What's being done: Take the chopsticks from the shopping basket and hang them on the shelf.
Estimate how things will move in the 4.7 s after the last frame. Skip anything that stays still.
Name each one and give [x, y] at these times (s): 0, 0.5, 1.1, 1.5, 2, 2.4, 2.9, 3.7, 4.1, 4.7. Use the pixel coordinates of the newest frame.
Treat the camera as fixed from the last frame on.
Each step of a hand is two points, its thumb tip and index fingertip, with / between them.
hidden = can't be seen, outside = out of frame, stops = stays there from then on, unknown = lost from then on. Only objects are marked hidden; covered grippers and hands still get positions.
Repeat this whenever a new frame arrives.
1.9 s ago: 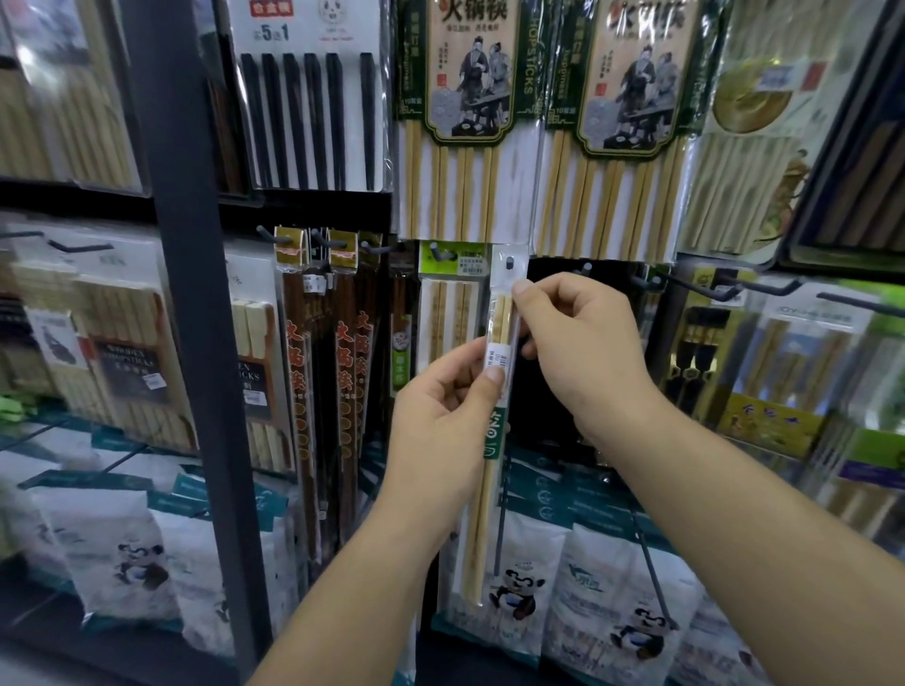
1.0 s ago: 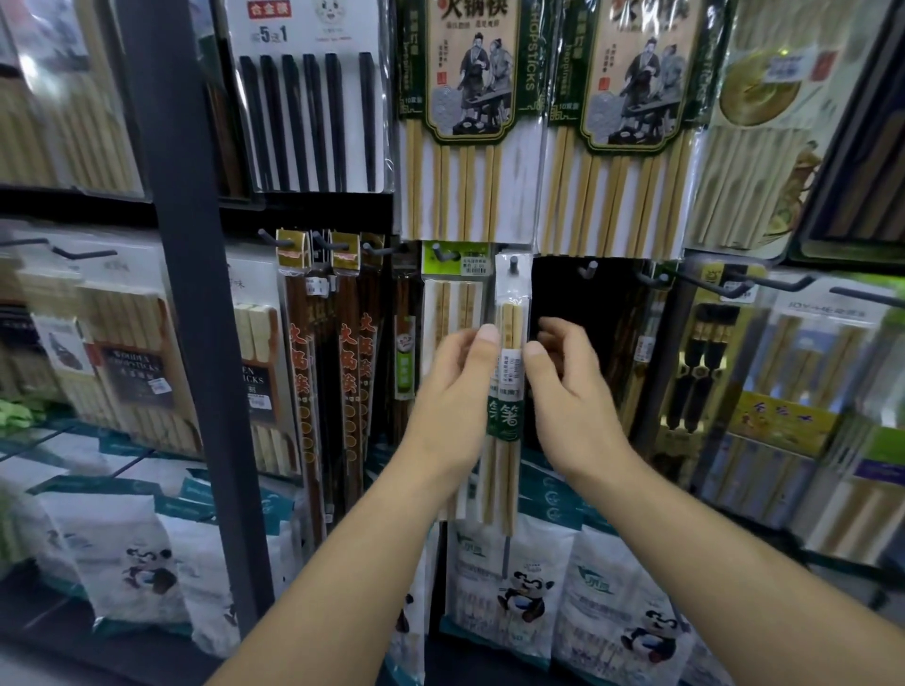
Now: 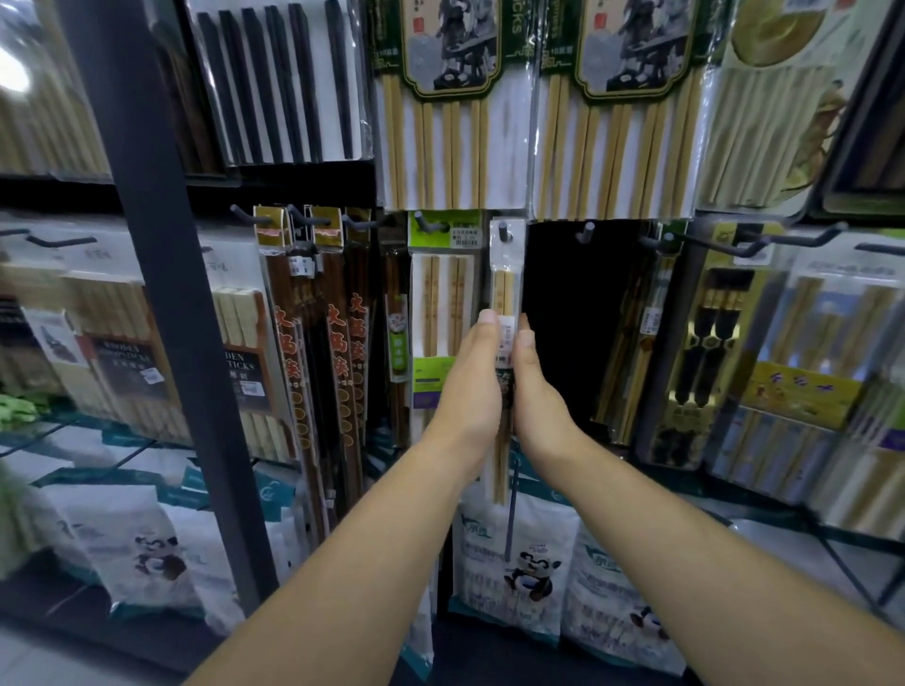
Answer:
chopstick pack with dark green label: [505, 362] [489, 338] stops
left hand: [490, 315]/[502, 317] [432, 553]/[445, 551] outside outside outside outside outside outside outside outside
right hand: [520, 328]/[511, 319] [571, 652]/[560, 683] outside outside outside outside outside outside outside outside

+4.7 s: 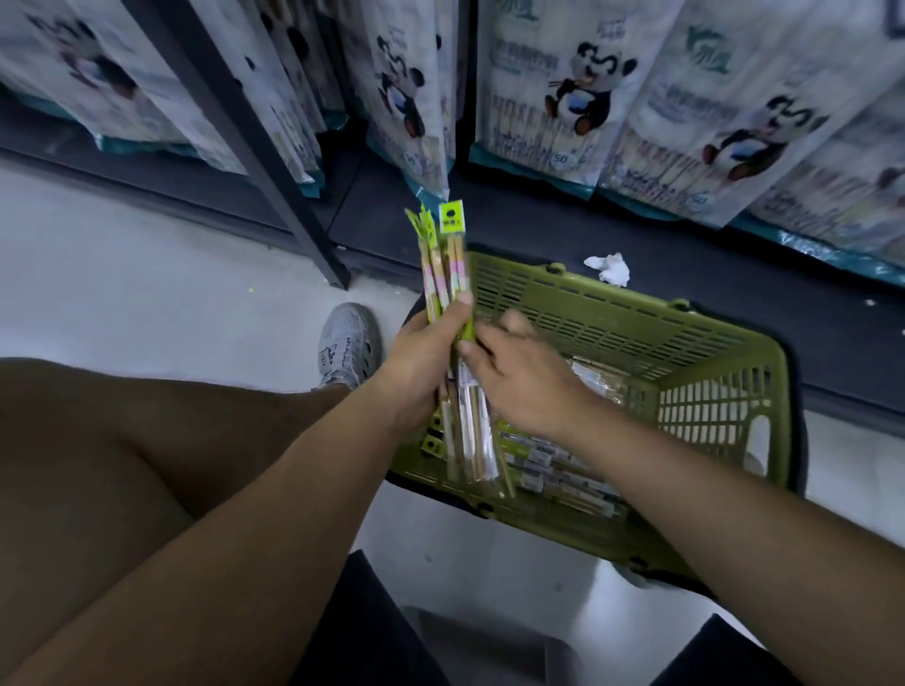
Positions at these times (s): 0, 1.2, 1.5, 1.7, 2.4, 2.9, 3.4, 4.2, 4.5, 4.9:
bunch of lime-tagged chopstick packs: [455, 347] [416, 331] [416, 332] [417, 336] [516, 258] hidden hidden hidden hidden hidden
left hand: [468, 297]/[475, 312] [430, 296]/[422, 303] [431, 296]/[423, 301] [435, 296]/[431, 306] [546, 233]/[534, 214] outside unknown
right hand: [460, 343]/[462, 337] [530, 428]/[535, 408] [523, 432]/[528, 406] [529, 408]/[537, 393] [519, 262]/[542, 298] outside unknown

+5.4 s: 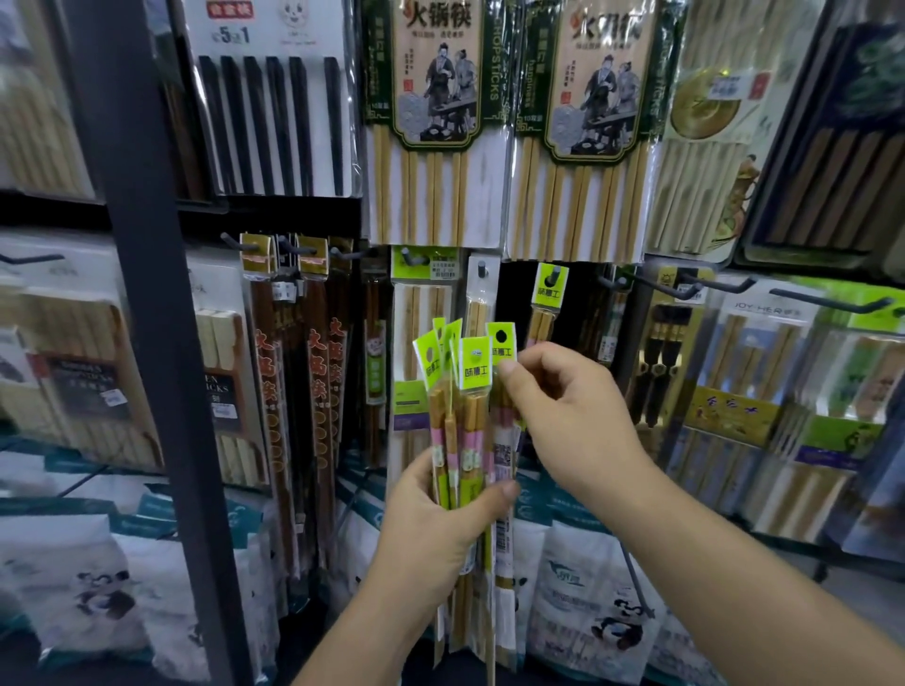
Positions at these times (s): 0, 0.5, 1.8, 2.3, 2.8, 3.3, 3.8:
bunch of lime-tagged chopstick packs: [467, 488] [453, 487] [458, 501] [452, 508] [451, 503] [459, 500] [449, 500]
lime-tagged chopstick pack: [502, 481] [546, 439] [535, 374] hidden hidden hidden hidden
lime-tagged chopstick pack: hidden hidden [510, 524] [536, 429] [535, 433] [536, 366] hidden
lime-tagged chopstick pack: hidden hidden hidden hidden [458, 503] [476, 507] [540, 454]
left hand: [521, 485]/[495, 455] [505, 473]/[481, 448] [513, 473]/[494, 454] [499, 479]/[487, 463] [490, 454]/[483, 451] [522, 487]/[499, 465] [482, 452]/[480, 451]
right hand: [502, 361]/[502, 393] [564, 282]/[548, 319] [493, 398]/[498, 415] [564, 284]/[546, 318] [558, 299]/[547, 338] [465, 401]/[480, 401] [548, 316]/[540, 333]

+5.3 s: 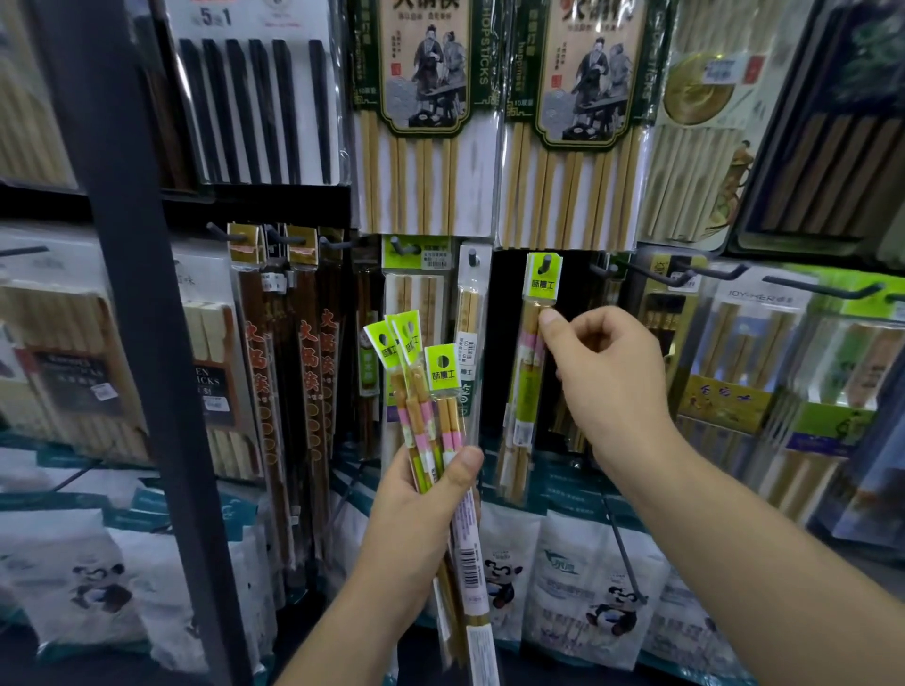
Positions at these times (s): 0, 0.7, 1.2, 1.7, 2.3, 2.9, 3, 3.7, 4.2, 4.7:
lime-tagged chopstick pack: [465, 523] [493, 478] [527, 437] [533, 414] [513, 419] [513, 419] [513, 419] hidden hidden hidden
lime-tagged chopstick pack: hidden hidden hidden hidden [480, 524] [539, 427] [538, 433] [521, 405] stops
left hand: [476, 452]/[471, 440] [462, 423]/[471, 439] [457, 443]/[474, 452] [482, 455]/[482, 443] [484, 461]/[483, 455] [478, 452]/[494, 455] [478, 452]/[493, 451] [485, 452]/[489, 458] [469, 453]/[474, 461] [464, 446]/[470, 461]
right hand: [549, 307]/[556, 345] [503, 347]/[498, 369] [557, 273]/[540, 322] [543, 305]/[547, 344] [488, 394]/[489, 420] [557, 271]/[540, 322] [556, 272]/[543, 323] [485, 391]/[493, 399] [524, 338]/[518, 369] [546, 302]/[538, 348]

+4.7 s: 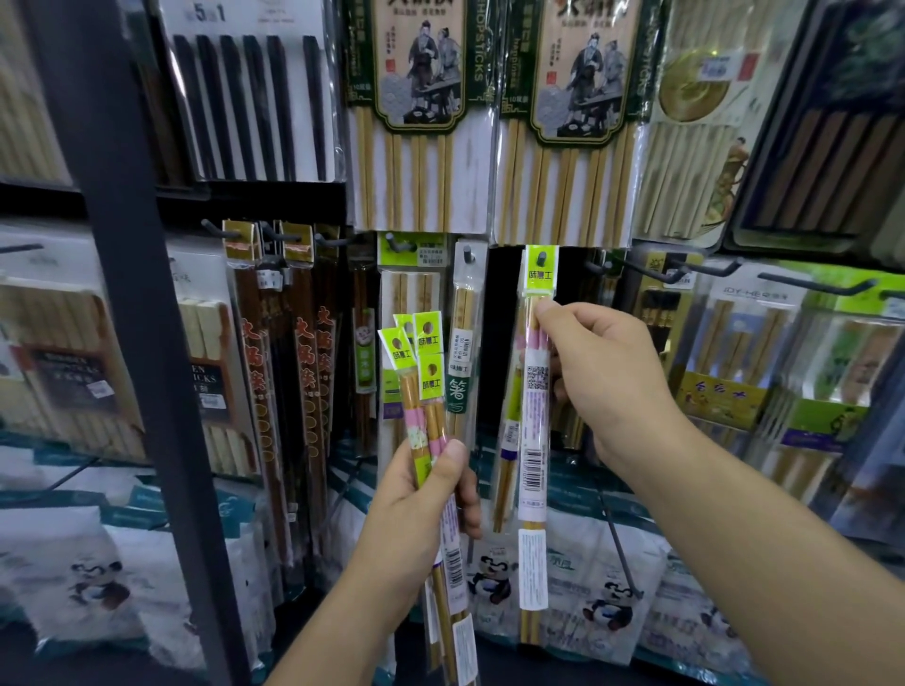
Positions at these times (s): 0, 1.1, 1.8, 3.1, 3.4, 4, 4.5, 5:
bunch of lime-tagged chopstick packs: [437, 488] [445, 478] [434, 477] [439, 462] [439, 460] [444, 448] [466, 450] hidden
lime-tagged chopstick pack: [534, 441] [524, 358] hidden hidden hidden hidden hidden hidden
lime-tagged chopstick pack: [450, 530] [471, 521] [523, 425] hidden hidden hidden hidden hidden
lime-tagged chopstick pack: hidden hidden [445, 477] [517, 417] [522, 428] [542, 410] [526, 356] hidden
lime-tagged chopstick pack: hidden hidden hidden [447, 462] [446, 459] [454, 441] [487, 442] [517, 410]
lime-tagged chopstick pack: hidden hidden hidden hidden hidden [431, 448] [459, 449] [443, 454]
left hand: [459, 442]/[465, 457] [470, 442]/[487, 440] [450, 436]/[468, 454] [435, 416]/[465, 427] [435, 408]/[457, 442] [455, 424]/[469, 421] [487, 438]/[505, 422] [462, 422]/[491, 425]
right hand: [541, 299]/[533, 345] [485, 373]/[494, 410] [552, 270]/[551, 319] [539, 301]/[527, 337] [542, 296]/[526, 340] [541, 321]/[538, 356] [496, 376]/[495, 385] [536, 306]/[530, 342]

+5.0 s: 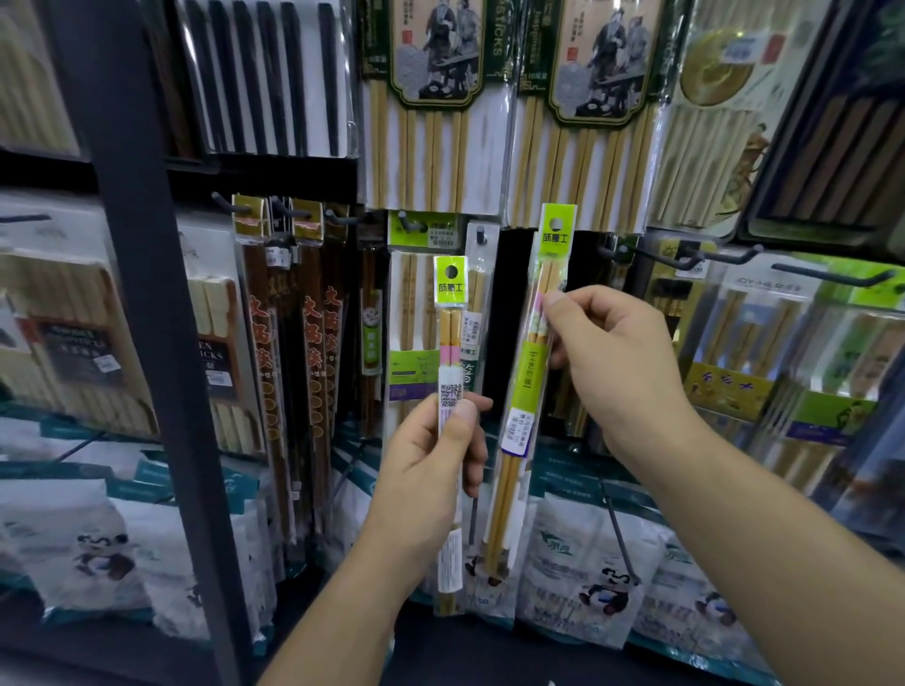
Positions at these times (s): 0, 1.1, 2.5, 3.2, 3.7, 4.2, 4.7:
lime-tagged chopstick pack: [450, 436] [490, 443] [525, 384] [522, 363] [517, 367] hidden hidden
left hand: [471, 403]/[500, 407] [508, 406]/[535, 381] [551, 312]/[529, 301] [536, 314]/[511, 303] [432, 612]/[441, 617] outside outside
right hand: [549, 289]/[541, 326] [530, 325]/[519, 342] [551, 324]/[550, 297] [545, 332]/[537, 308] [535, 649]/[533, 662] outside outside

